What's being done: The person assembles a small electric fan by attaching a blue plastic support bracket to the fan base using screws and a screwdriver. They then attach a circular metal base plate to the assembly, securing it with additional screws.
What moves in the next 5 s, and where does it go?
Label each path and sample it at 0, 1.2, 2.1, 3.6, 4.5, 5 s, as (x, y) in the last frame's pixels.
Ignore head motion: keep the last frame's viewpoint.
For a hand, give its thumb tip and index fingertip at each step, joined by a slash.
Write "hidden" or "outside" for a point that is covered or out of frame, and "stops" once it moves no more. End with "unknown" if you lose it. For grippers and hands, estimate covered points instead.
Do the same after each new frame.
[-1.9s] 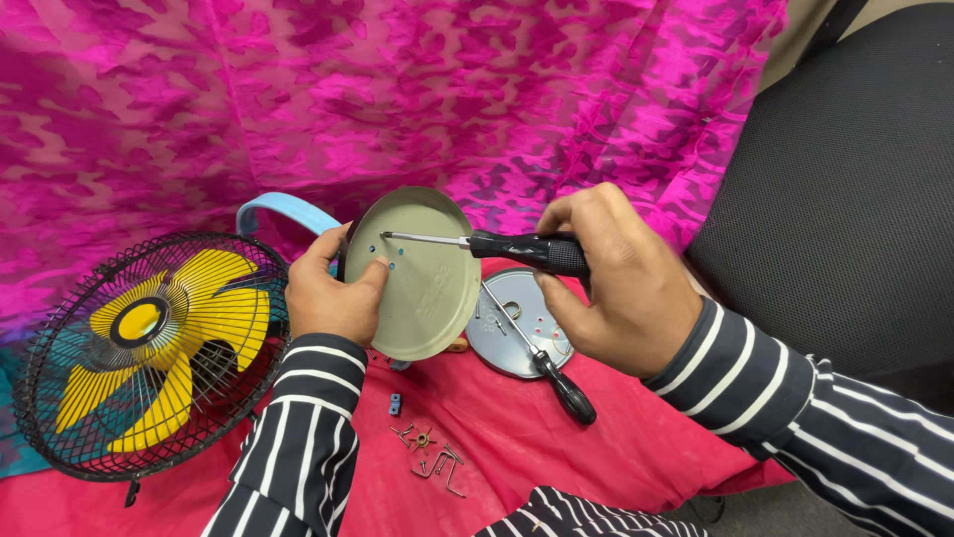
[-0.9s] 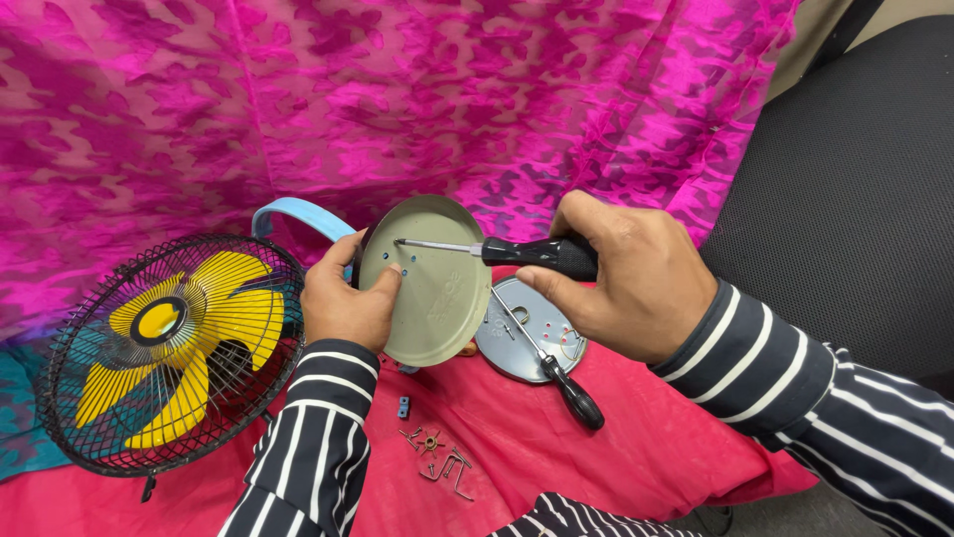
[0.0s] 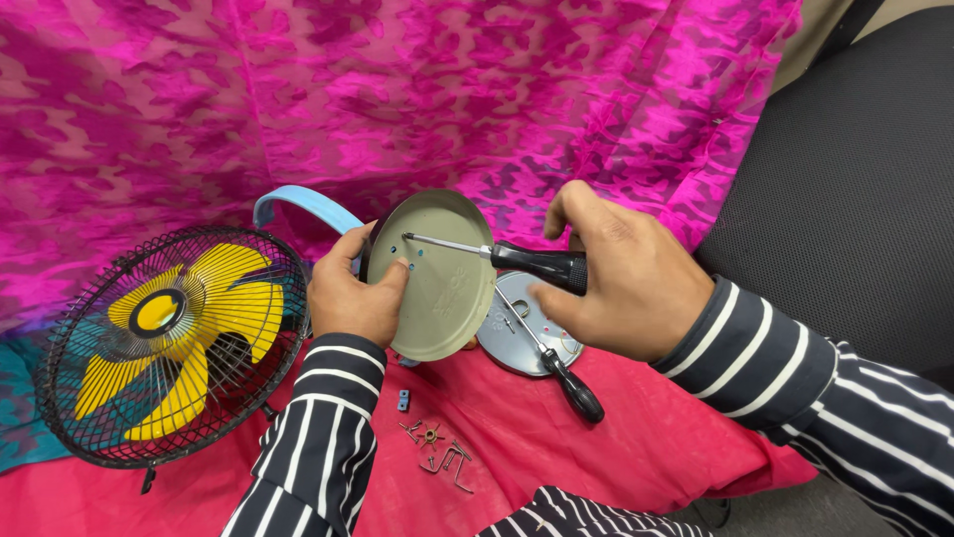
round fan base with blue bracket: (429, 276) (458, 300) (460, 303) (456, 303) stops
black-handled screwdriver: (514, 258) (548, 303) (553, 317) (549, 313) (542, 320) (539, 312)
left hand: (402, 261)/(379, 225) (436, 281)/(432, 240) (436, 279)/(433, 239) (430, 282)/(427, 241) (422, 289)/(420, 254) (426, 283)/(424, 249)
right hand: (528, 288)/(560, 234) (569, 318)/(577, 321) (562, 305)/(564, 336) (554, 305)/(545, 337) (547, 305)/(538, 342) (540, 316)/(554, 336)

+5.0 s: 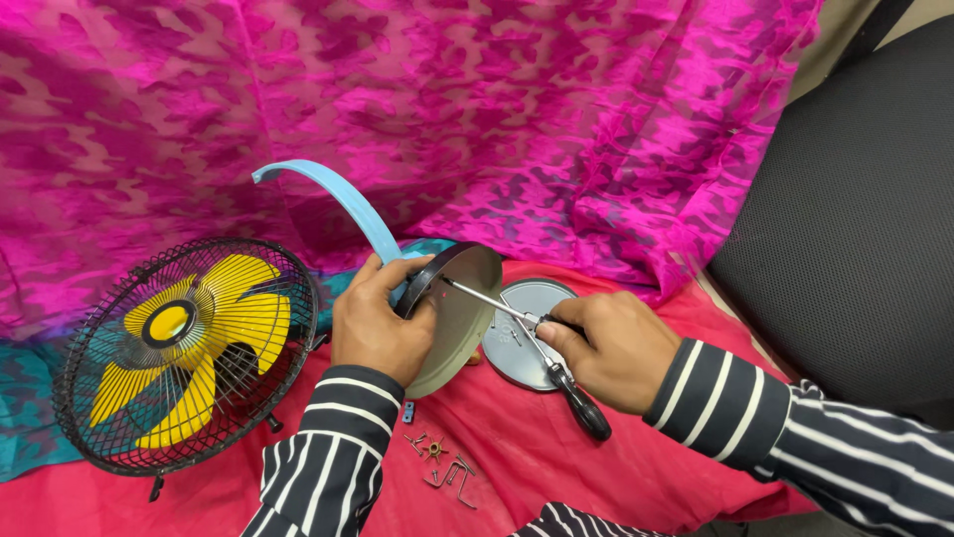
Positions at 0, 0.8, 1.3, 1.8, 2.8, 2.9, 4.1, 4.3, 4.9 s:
round fan base with blue bracket: (453, 316) (447, 311) (443, 307) (406, 289) (369, 338) (362, 339) (382, 359) stops
black-handled screwdriver: (544, 324) (532, 313) (534, 322) (624, 307) hidden hidden (624, 355) stops
circular metal base plate: (529, 334) (529, 334) (529, 334) (529, 334) (529, 334) (540, 349) (521, 360) stops
left hand: (430, 292)/(429, 257) (422, 291)/(413, 256) (415, 292)/(408, 251) (376, 272)/(363, 232) (335, 333)/(324, 283) (329, 334)/(320, 286) (355, 354)/(352, 308) stops
right hand: (544, 328)/(559, 349) (530, 323)/(555, 330) (538, 296)/(511, 343) (615, 317)/(617, 312) (586, 341)/(592, 336) (583, 343)/(590, 337) (494, 467)/(490, 456) (489, 465)/(476, 442) (506, 459)/(507, 443)

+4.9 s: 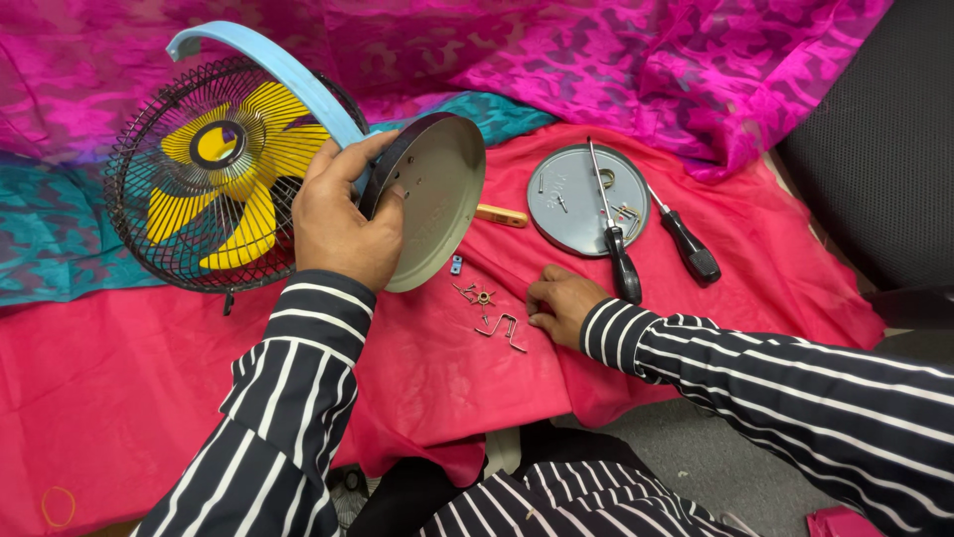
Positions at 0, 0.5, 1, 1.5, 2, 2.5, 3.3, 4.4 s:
round fan base with blue bracket: (428, 200) (441, 183) (419, 170) (433, 158) (503, 120) (522, 128) (545, 149) (554, 159)
small metal screw: hidden hidden hidden (526, 268) (534, 131) (607, 51) (609, 85) (553, 143)
left hand: (394, 189)/(391, 135) (407, 170)/(399, 117) (383, 160)/(371, 104) (396, 144)/(384, 93) (458, 107)/(450, 48) (449, 75)/(471, 56) (511, 142)/(504, 90) (516, 144)/(514, 106)
right hand: (531, 324)/(533, 310) (538, 286)/(536, 273) (507, 344)/(511, 335) (532, 267)/(529, 268) (568, 129)/(550, 125) (624, 65)/(628, 59) (617, 89)/(623, 88) (568, 139)/(559, 145)

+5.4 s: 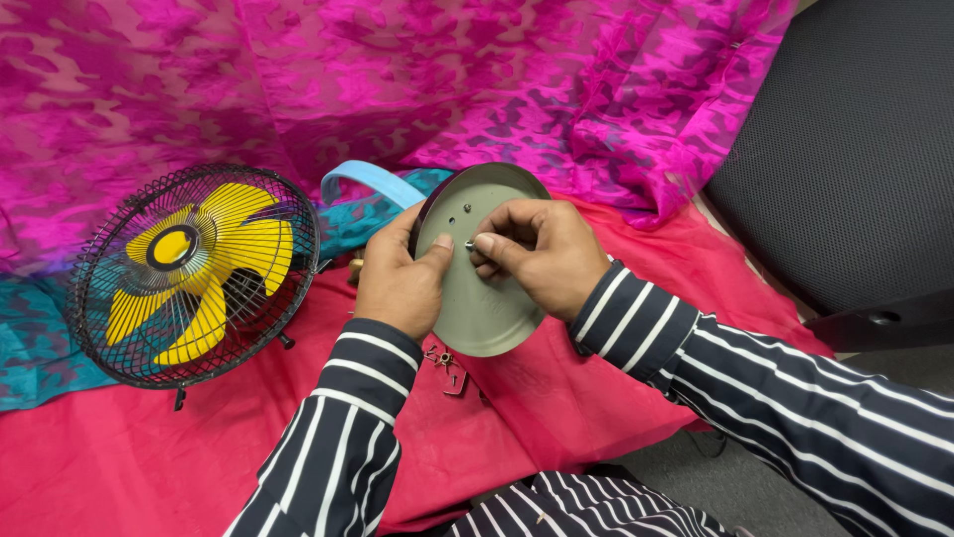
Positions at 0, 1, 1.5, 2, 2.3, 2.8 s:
round fan base with blue bracket: (480, 260) (498, 252) (500, 241) (459, 250) (456, 248) (453, 227)
black-handled screwdriver: (616, 269) (616, 269) (616, 269) (606, 260) (615, 254) (575, 241)
small metal screw: (470, 245) hidden hidden (446, 236) (444, 235) (441, 214)
left hand: (453, 237)/(456, 199) (468, 232)/(464, 189) (468, 240)/(462, 190) (428, 228)/(414, 178) (432, 224)/(412, 177) (428, 207)/(409, 159)
right hand: (480, 237)/(477, 239) (486, 232)/(505, 260) (485, 234)/(485, 264) (607, 263)/(623, 250) (616, 272)/(630, 261) (604, 268)/(595, 240)

